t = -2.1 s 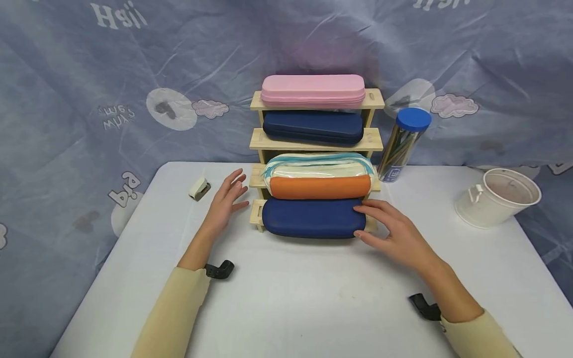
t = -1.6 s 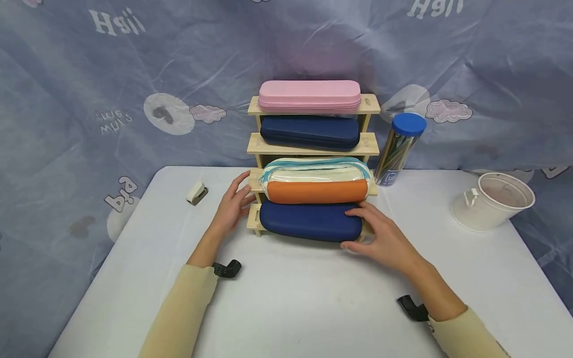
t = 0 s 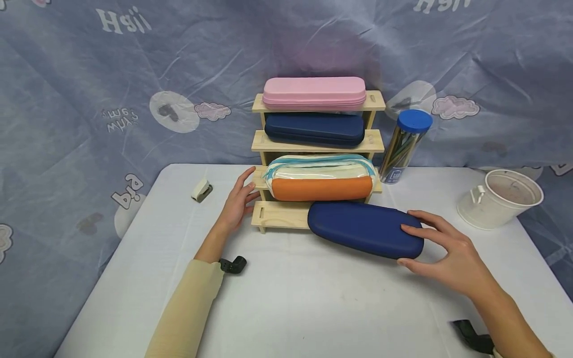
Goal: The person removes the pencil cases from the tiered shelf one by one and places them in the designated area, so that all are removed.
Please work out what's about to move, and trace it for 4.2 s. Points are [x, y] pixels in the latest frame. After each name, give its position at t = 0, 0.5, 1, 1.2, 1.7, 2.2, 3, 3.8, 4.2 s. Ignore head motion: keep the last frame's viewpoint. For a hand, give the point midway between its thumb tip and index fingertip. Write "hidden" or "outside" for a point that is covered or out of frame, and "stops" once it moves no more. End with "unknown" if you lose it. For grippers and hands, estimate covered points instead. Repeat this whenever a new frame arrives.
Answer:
dark blue oval pencil case: [365, 230] [386, 234] [406, 236] [415, 238] [438, 231] [438, 225] [433, 223] stops
right hand: [408, 246] [432, 252] [453, 257] [466, 261] [486, 251] [485, 243] [476, 240] [473, 244] [473, 245]

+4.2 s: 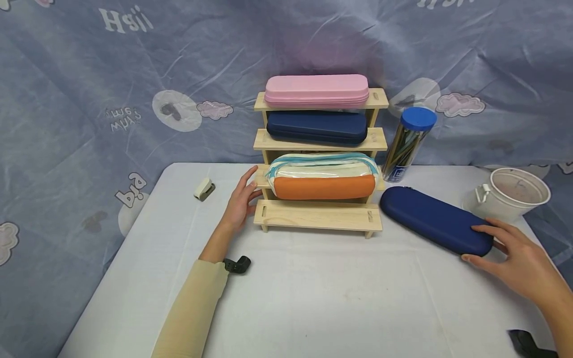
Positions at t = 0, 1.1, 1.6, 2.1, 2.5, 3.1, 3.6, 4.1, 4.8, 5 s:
dark blue oval pencil case: [436, 221] [435, 222] [456, 227] stops
right hand: [477, 244] [478, 242] [471, 226] [445, 213] [424, 207] [408, 201] [396, 195] [386, 191] [374, 189] [373, 190]

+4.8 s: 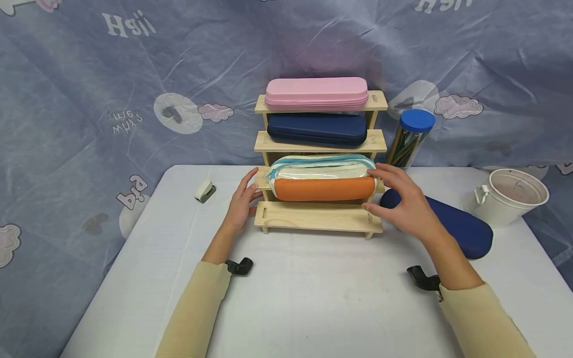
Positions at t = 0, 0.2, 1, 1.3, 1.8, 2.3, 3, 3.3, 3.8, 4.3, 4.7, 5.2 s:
orange and cream pencil pouch with teal zipper: [323, 178] [323, 178] [325, 179] [325, 180] [328, 181] [332, 185] [337, 187] [339, 188] [344, 192] [350, 198] [356, 200] [364, 203]
right hand: [373, 190] [372, 191] [374, 190] [375, 191] [378, 195] [383, 200] [388, 203] [390, 204] [396, 208] [404, 214] [410, 219] [422, 225]

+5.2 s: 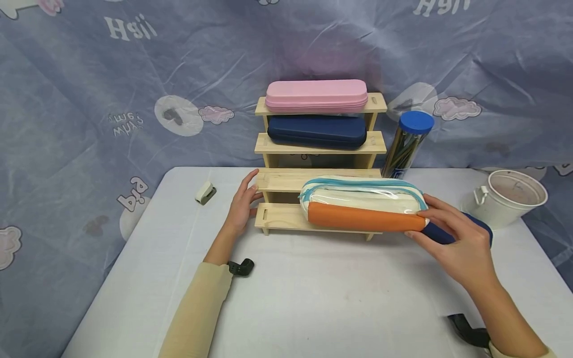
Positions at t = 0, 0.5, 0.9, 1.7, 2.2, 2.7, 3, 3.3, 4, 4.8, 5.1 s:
orange and cream pencil pouch with teal zipper: [364, 204] [375, 208] [383, 211] [395, 219] [404, 223] [415, 228] [421, 230] [430, 233] [446, 240] [459, 250] [461, 254]
right hand: [422, 226] [434, 230] [443, 235] [458, 245] [468, 251] [480, 259] [487, 261] [495, 262] [514, 272] [528, 281] [529, 286]

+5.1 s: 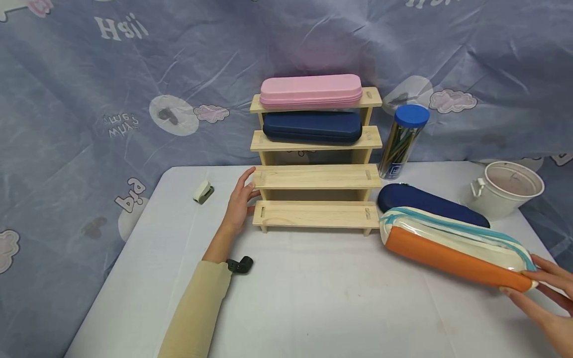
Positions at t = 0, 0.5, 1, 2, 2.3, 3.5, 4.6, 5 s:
orange and cream pencil pouch with teal zipper: [458, 248] [461, 257] [451, 269] [451, 267] [445, 263] stops
right hand: [525, 278] [526, 288] [512, 300] [505, 287] [492, 271] [449, 224] [418, 196] [408, 187]

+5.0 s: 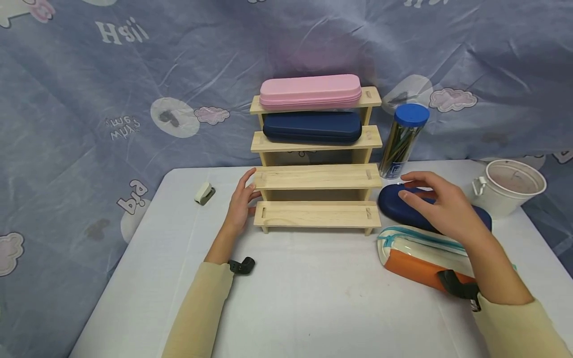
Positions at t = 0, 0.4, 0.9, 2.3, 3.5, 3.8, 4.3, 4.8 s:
left hand: [261, 177] [260, 176] [261, 176] [261, 176] [251, 150] [255, 139] [261, 130] [271, 123]
right hand: [408, 186] [400, 173] [389, 165] [375, 172] stops

